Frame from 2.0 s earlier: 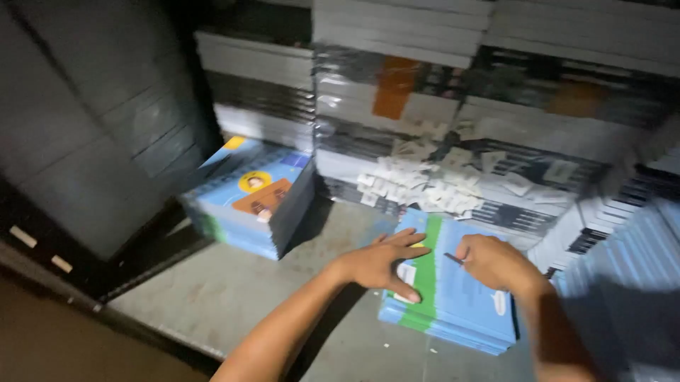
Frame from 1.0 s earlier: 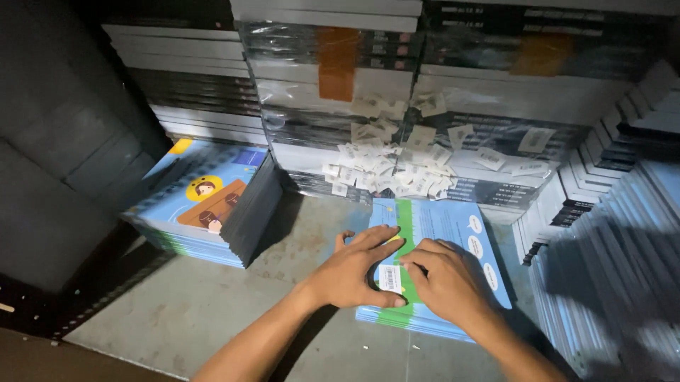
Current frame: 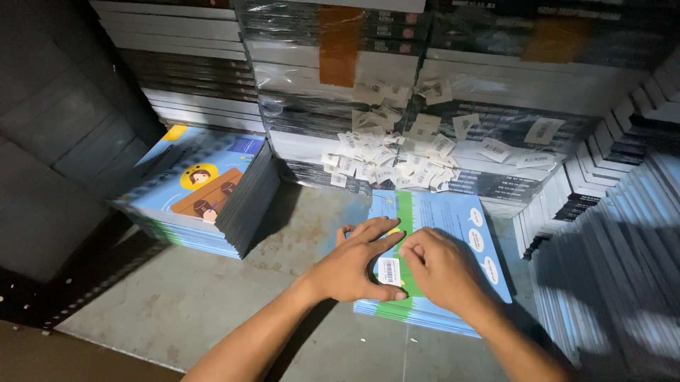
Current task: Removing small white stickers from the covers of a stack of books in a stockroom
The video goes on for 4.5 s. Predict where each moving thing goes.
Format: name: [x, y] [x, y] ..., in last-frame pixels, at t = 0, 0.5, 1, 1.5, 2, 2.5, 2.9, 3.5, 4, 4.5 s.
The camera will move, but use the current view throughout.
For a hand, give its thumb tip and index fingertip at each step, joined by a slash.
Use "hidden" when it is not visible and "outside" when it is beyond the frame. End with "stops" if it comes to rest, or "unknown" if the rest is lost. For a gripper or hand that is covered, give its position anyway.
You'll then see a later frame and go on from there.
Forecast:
right hand: [406, 252]/[410, 254] [401, 258]/[405, 265] [402, 257]/[405, 263] [406, 253]/[402, 258] [400, 257]/[401, 262] [409, 244]/[411, 237] [393, 256]/[397, 260] [395, 251]/[402, 263] [397, 251]/[401, 265] [393, 260]/[393, 260]

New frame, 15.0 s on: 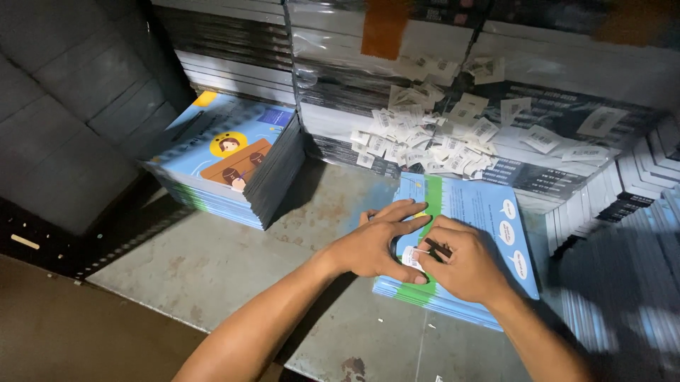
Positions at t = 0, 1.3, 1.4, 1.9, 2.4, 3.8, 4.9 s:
right hand: [420, 255]/[422, 255] [420, 255]/[419, 237] [419, 258]/[417, 244] [421, 255]/[420, 255] [419, 255]/[416, 247] [427, 257]/[429, 257] [429, 256]/[430, 255]

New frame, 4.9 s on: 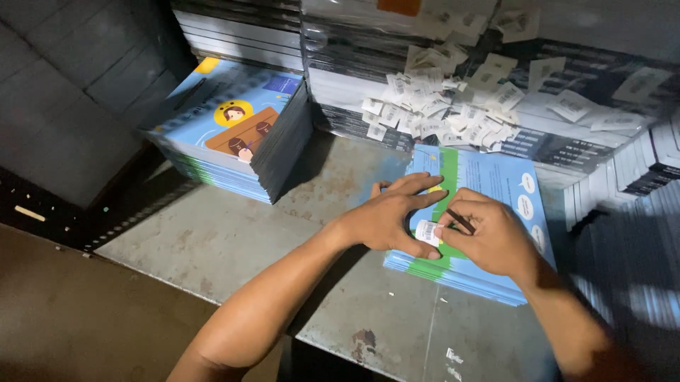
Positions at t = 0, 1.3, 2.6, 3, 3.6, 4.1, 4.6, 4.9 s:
right hand: [442, 231]/[443, 229] [444, 227]/[444, 208] [439, 234]/[441, 232] stops

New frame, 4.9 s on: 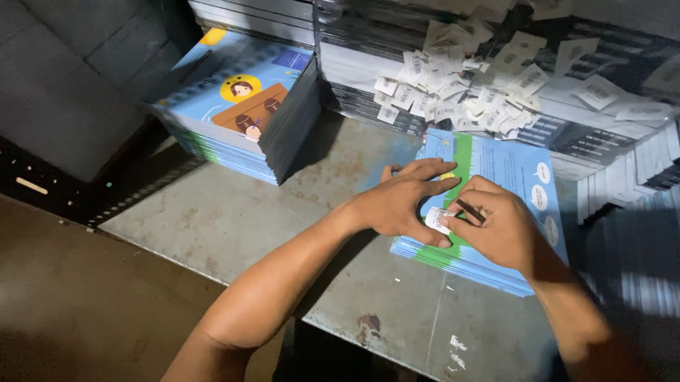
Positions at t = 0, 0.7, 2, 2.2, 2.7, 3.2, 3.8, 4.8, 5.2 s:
right hand: [448, 221]/[450, 217] [444, 225]/[444, 212] [444, 227]/[445, 216] [446, 227]/[448, 223] [442, 231]/[448, 225] [445, 225]/[440, 213] [445, 223]/[449, 220] [441, 226]/[457, 232] [446, 223]/[461, 229]

